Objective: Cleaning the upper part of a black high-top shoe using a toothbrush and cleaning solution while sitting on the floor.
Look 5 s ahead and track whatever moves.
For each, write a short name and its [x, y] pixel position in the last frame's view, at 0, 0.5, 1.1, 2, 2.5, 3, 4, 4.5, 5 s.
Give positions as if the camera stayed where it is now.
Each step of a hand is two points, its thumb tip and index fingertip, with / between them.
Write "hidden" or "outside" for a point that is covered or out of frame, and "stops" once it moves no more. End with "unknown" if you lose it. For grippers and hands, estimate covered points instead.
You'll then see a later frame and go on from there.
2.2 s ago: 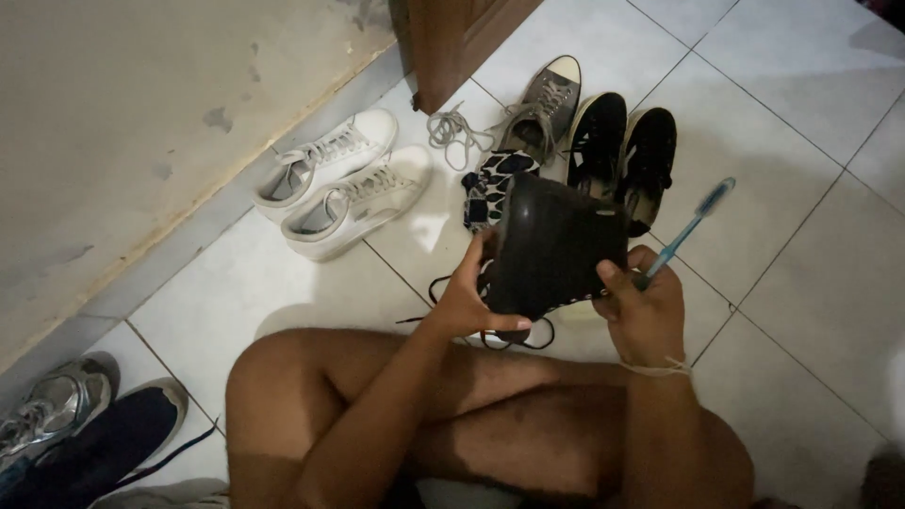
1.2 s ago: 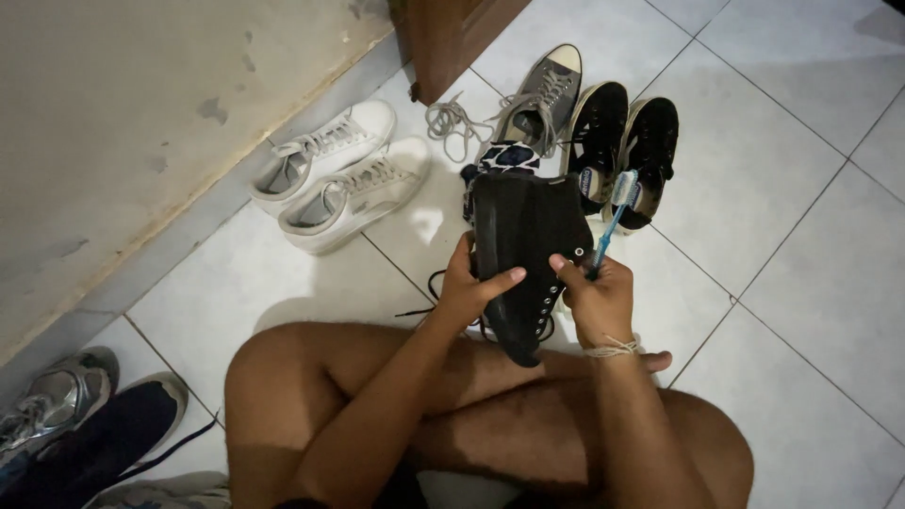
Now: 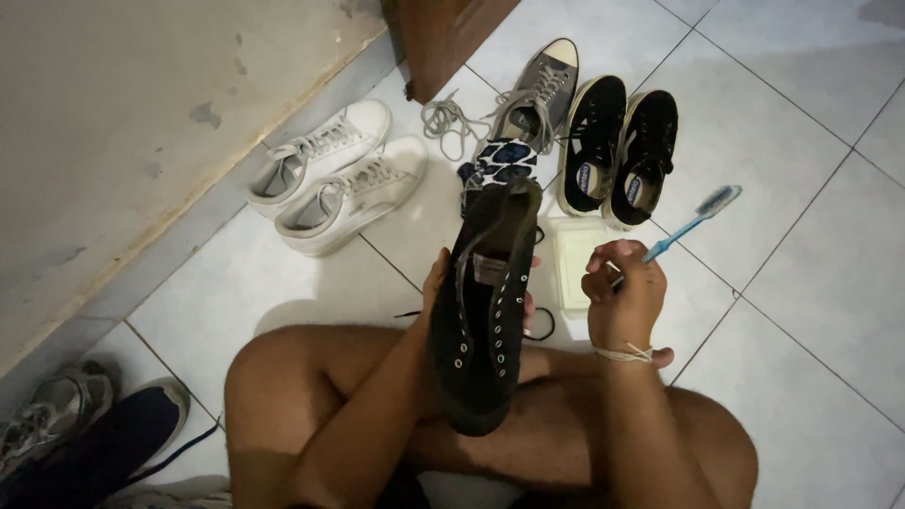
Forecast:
black high-top shoe: [484, 308] [498, 289] [505, 302] [506, 279] [475, 281] [515, 296] [497, 241] [534, 259] [507, 258]
blue toothbrush: [676, 236] [580, 281] [528, 281] [685, 287] [626, 412] [643, 278] [587, 272] [619, 282] [546, 337]
left hand: [440, 247]/[533, 263] [475, 253]/[513, 253] [483, 270]/[501, 262] [456, 245]/[480, 242] [433, 267]/[432, 267] [457, 295]/[459, 290] [526, 296]/[479, 237] [522, 291]/[453, 218] [470, 253]/[497, 269]
right hand: [623, 241]/[607, 251] [534, 293]/[533, 265] [533, 297]/[539, 275] [593, 284]/[619, 296] [559, 438]/[559, 427] [559, 287]/[574, 285] [488, 297]/[562, 226] [513, 292]/[586, 265] [507, 304]/[531, 294]

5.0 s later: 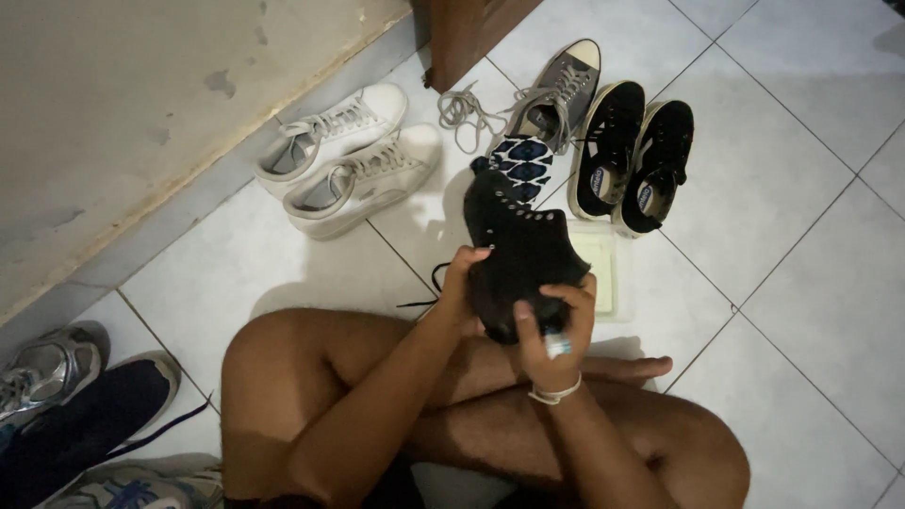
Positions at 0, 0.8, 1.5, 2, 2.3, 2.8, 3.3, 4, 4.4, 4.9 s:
black high-top shoe: [520, 257] [476, 246] [463, 235] [468, 241] [469, 241] [507, 266] [510, 291] [522, 286] [532, 272] [511, 260]
blue toothbrush: [557, 339] [609, 267] [547, 275] [548, 280] [529, 318] [546, 323] [539, 290] [648, 283] [634, 256] [535, 290]
left hand: [481, 250]/[506, 268] [454, 255]/[483, 211] [458, 240]/[435, 219] [460, 233]/[436, 221] [460, 237]/[431, 228] [479, 253]/[482, 247] [505, 274]/[514, 263] [520, 346]/[535, 252] [536, 311]/[511, 228] [526, 286]/[478, 236]
right hand: [520, 303]/[544, 296] [629, 291]/[619, 283] [569, 293]/[564, 310] [569, 293]/[561, 296] [554, 327]/[545, 328] [576, 332]/[558, 325] [521, 345]/[527, 295] [550, 294]/[578, 312] [618, 281]/[596, 262] [557, 325]/[547, 296]

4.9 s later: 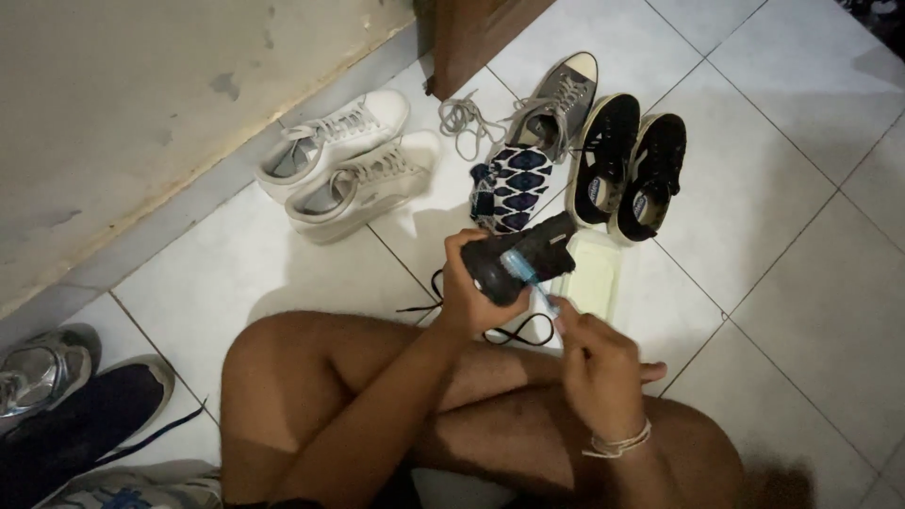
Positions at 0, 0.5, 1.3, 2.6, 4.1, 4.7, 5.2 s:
blue toothbrush: [539, 291] [554, 287] [584, 266] [591, 277] [514, 291] [536, 277] [528, 279]
left hand: [530, 288]/[485, 237] [541, 296]/[494, 237] [539, 293]/[495, 241] [524, 299]/[517, 271] [513, 291]/[479, 233] [510, 297]/[472, 232] [508, 288]/[472, 228]
right hand: [561, 326]/[551, 297] [581, 322]/[567, 309] [610, 306]/[594, 278] [616, 314]/[610, 291] [533, 331]/[528, 309] [551, 313]/[545, 298] [551, 309]/[539, 301]

